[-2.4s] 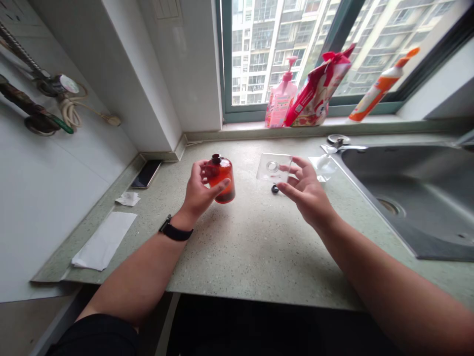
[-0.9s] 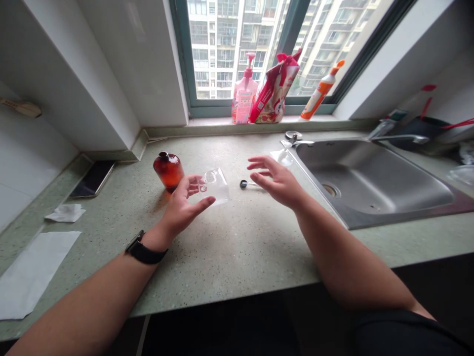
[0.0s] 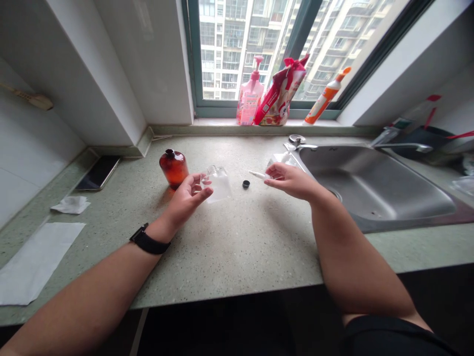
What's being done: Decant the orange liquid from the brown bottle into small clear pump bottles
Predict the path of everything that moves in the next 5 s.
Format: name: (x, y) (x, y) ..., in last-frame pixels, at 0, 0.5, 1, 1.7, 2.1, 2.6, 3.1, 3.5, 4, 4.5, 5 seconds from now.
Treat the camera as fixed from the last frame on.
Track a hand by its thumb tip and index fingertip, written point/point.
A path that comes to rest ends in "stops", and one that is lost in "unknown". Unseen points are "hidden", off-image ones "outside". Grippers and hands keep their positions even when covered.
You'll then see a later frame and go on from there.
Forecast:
clear square bottle: (217, 184) (218, 189) (213, 192) (215, 198) (216, 201) (217, 211) (215, 225) (211, 234) (210, 228) (219, 221) (216, 203)
white pump head: (264, 177) (260, 172) (250, 182) (238, 192) (235, 197) (233, 202) (229, 214) (226, 223) (225, 220) (231, 209) (235, 194)
left hand: (213, 188)/(207, 178) (222, 201)/(210, 179) (224, 206)/(214, 176) (228, 212)/(219, 181) (229, 215)/(220, 186) (227, 214)/(222, 193) (222, 211)/(228, 211) (218, 209)/(218, 225) (218, 208)/(220, 219) (225, 218)/(222, 201) (227, 219)/(218, 185)
right hand: (262, 183)/(266, 179) (264, 174)/(262, 171) (253, 186)/(252, 181) (242, 196)/(238, 190) (239, 199)/(233, 196) (239, 202)/(234, 201) (239, 214)/(233, 212) (245, 222)/(227, 226) (240, 220)/(225, 223) (242, 208)/(227, 204) (235, 199)/(238, 193)

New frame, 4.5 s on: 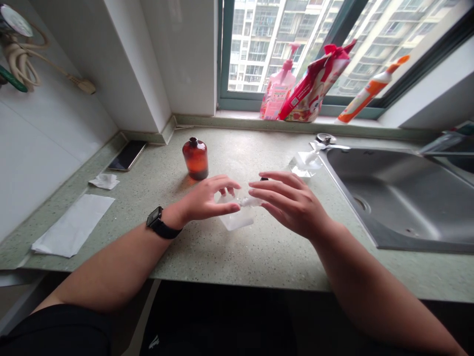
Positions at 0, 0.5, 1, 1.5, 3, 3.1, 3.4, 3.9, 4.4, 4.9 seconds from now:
clear square bottle: (236, 212) (234, 194) (233, 198) (236, 214) (241, 188) (240, 187) (247, 200) (245, 199) (241, 195) (149, 132)
white pump head: (250, 202) (253, 188) (254, 192) (255, 201) (253, 184) (254, 183) (259, 193) (262, 195) (256, 193) (138, 121)
left hand: (243, 209)/(240, 193) (244, 212)/(237, 176) (244, 214)/(238, 185) (241, 214)/(241, 196) (244, 208)/(238, 175) (244, 209)/(239, 175) (246, 221)/(245, 183) (250, 225)/(242, 185) (246, 217)/(238, 181) (157, 137)/(131, 133)
right hand: (260, 202)/(246, 195) (254, 193)/(257, 187) (253, 198)/(254, 190) (256, 208)/(253, 198) (257, 203)/(251, 175) (259, 200)/(254, 183) (257, 205)/(250, 184) (251, 207)/(259, 195) (252, 212)/(251, 186) (261, 180)/(260, 166)

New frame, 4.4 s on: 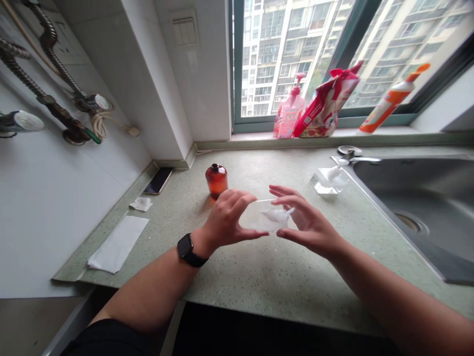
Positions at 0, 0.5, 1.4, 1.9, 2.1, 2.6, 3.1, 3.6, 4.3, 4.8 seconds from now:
clear square bottle: (263, 217) (177, 161) (183, 171) (186, 176) stops
white pump head: (278, 215) (169, 154) (182, 166) stops
clear square bottle: (327, 182) (327, 182) (327, 182) (328, 181) (327, 180) (276, 204) (266, 211) (259, 211) (259, 209) (259, 206)
white pump head: (335, 170) (335, 170) (335, 170) (339, 169) (339, 168) (283, 191) (274, 204) (273, 202) (270, 202) (266, 195)
left hand: (270, 239)/(259, 203) (184, 165)/(164, 163) (200, 175)/(199, 171) (258, 228)/(243, 232) (258, 228)/(246, 231) (264, 225)/(256, 187) (270, 232)/(261, 203) (269, 228)/(260, 200) (268, 227)/(258, 199) (266, 222)/(254, 196)
right hand: (275, 234)/(273, 208) (281, 200)/(279, 186) (357, 166)/(373, 152) (315, 181)/(345, 166) (321, 178)/(343, 165) (277, 216)/(281, 182) (272, 225)/(270, 200) (264, 210)/(262, 202) (272, 211)/(273, 185) (282, 199)/(284, 187)

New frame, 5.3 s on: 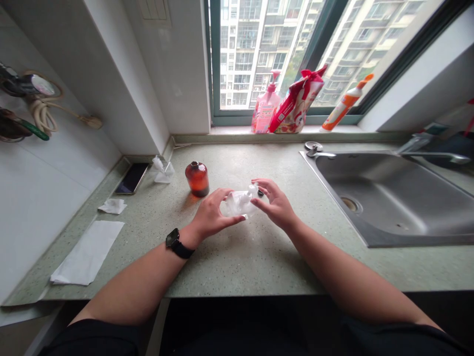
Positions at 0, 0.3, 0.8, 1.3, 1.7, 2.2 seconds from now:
white pump head: (250, 193) (249, 192) (251, 195) (262, 190) (269, 195) (267, 197)
right hand: (250, 199)/(252, 186) (251, 202)/(251, 194) (245, 206)/(246, 195) (258, 197)/(259, 190) (263, 203)/(268, 196) (265, 203)/(267, 198)

